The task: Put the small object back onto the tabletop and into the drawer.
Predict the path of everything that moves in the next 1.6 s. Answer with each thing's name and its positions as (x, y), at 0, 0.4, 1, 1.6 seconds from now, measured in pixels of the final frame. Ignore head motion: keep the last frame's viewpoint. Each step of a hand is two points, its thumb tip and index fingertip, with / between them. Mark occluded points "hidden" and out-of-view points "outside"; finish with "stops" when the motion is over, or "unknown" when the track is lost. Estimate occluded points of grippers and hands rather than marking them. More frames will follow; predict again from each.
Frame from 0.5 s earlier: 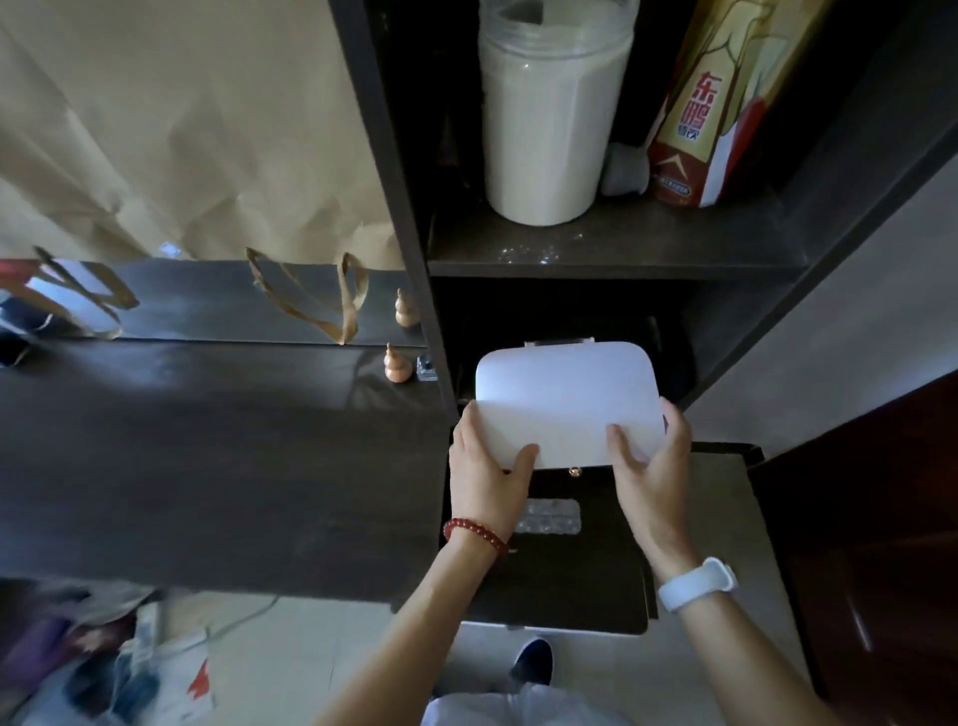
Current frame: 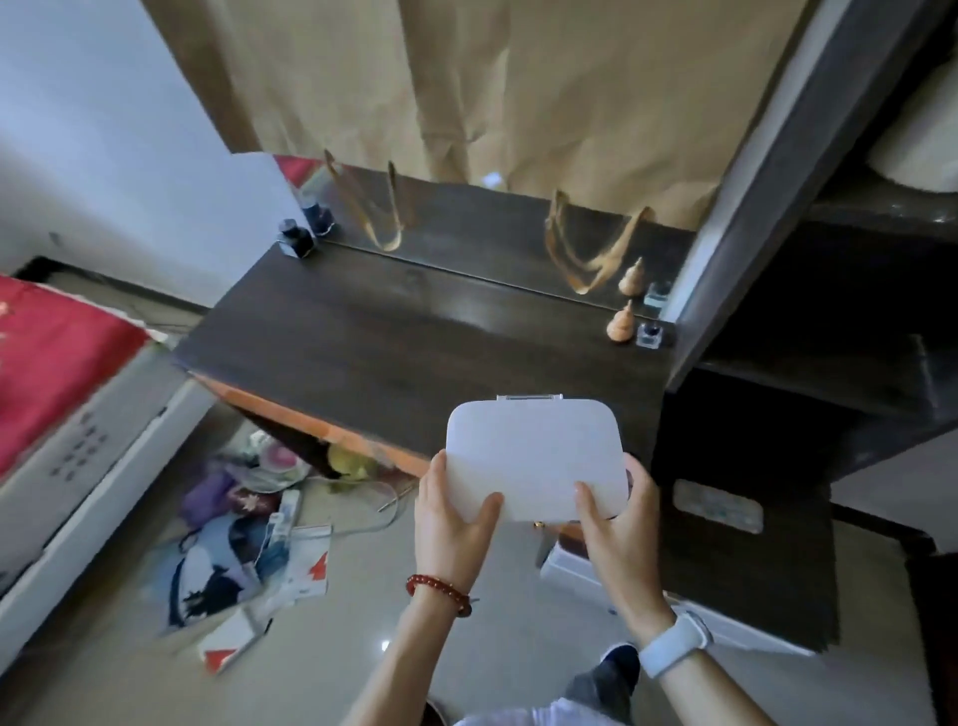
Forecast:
white rounded jewelry box: (536, 458) (284, 465) (314, 339) (398, 326)
left hand: (496, 495)/(446, 450) (239, 500)/(195, 461) (279, 354)/(261, 329) (353, 343)/(359, 317)
right hand: (573, 486)/(614, 453) (329, 490)/(365, 450) (338, 356)/(373, 338) (415, 346)/(448, 335)

